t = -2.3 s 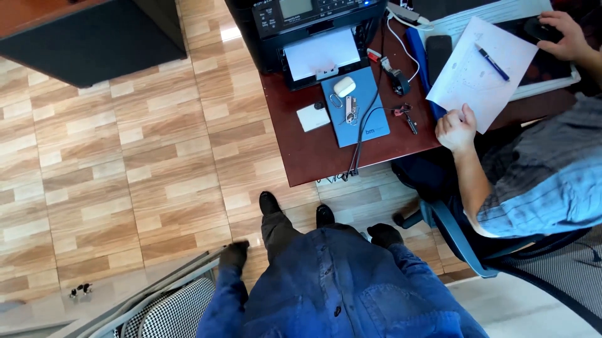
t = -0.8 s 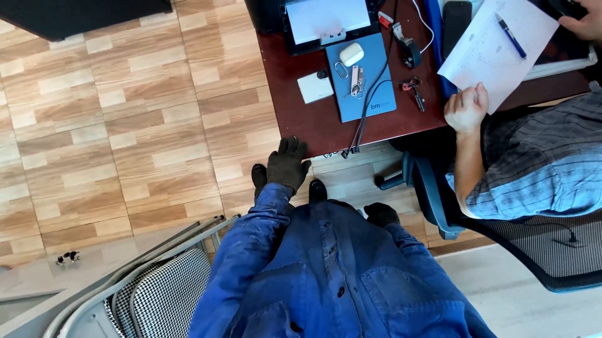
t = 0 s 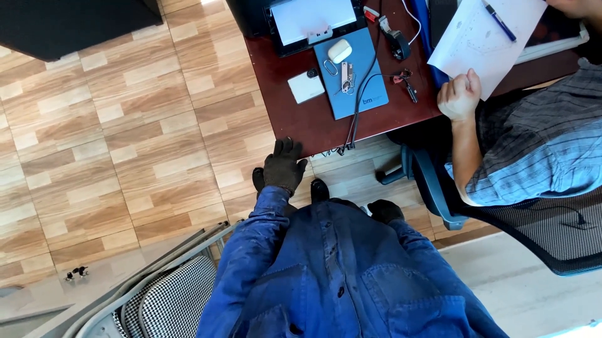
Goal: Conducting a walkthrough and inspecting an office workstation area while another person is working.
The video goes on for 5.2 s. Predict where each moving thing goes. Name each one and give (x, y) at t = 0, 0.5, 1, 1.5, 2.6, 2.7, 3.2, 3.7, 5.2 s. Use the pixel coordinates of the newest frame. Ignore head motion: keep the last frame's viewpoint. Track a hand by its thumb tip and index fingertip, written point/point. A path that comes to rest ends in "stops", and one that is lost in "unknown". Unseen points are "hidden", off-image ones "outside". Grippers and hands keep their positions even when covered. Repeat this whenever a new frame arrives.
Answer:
left hand: (307, 162)/(301, 144) (308, 164)/(302, 146) (305, 172)/(299, 150) (304, 174)/(297, 150) (303, 172)/(296, 148) (304, 173)/(296, 149) (301, 172)/(294, 148) (299, 173)/(292, 150) (291, 182)/(294, 159)
right hand: (369, 215)/(367, 201) (369, 214)/(366, 201) (367, 210)/(366, 199) (369, 211)/(365, 199) (367, 204)/(362, 194) (366, 204)/(363, 194) (364, 206)/(364, 196) (365, 207)/(363, 196) (344, 232)/(346, 220)

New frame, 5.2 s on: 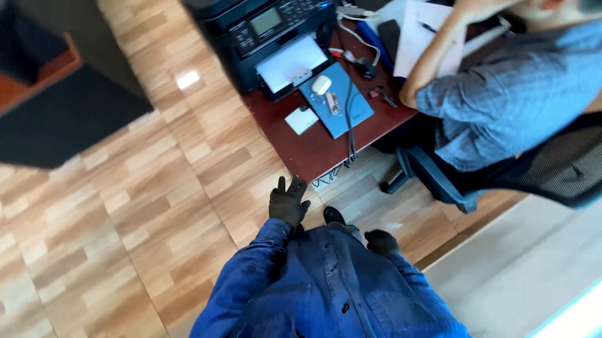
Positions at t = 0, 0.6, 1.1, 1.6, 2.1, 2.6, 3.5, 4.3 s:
right hand: (367, 246)/(365, 235) (362, 261)/(366, 255) (317, 198)/(315, 180) (310, 199)/(305, 173) stops

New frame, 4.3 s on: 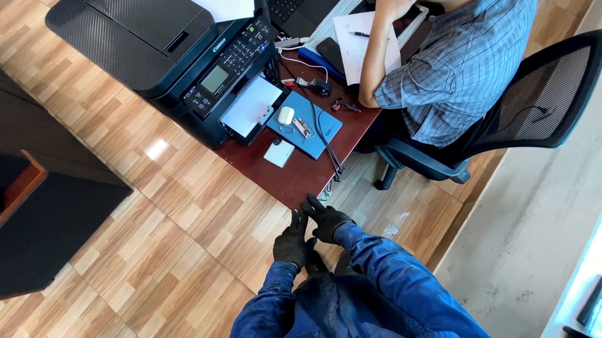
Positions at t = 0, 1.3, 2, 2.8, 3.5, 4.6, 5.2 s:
left hand: (316, 239)/(305, 213) (312, 239)/(305, 213) (314, 237)/(306, 210) (309, 240)/(302, 213) (304, 239)/(293, 209) (309, 244)/(300, 215) (310, 240)/(301, 211)
right hand: (315, 232)/(303, 203) (313, 231)/(302, 203) (314, 230)/(302, 202) (313, 232)/(300, 204) (315, 232)/(301, 204) (325, 217)/(311, 191) (325, 219)/(311, 191)

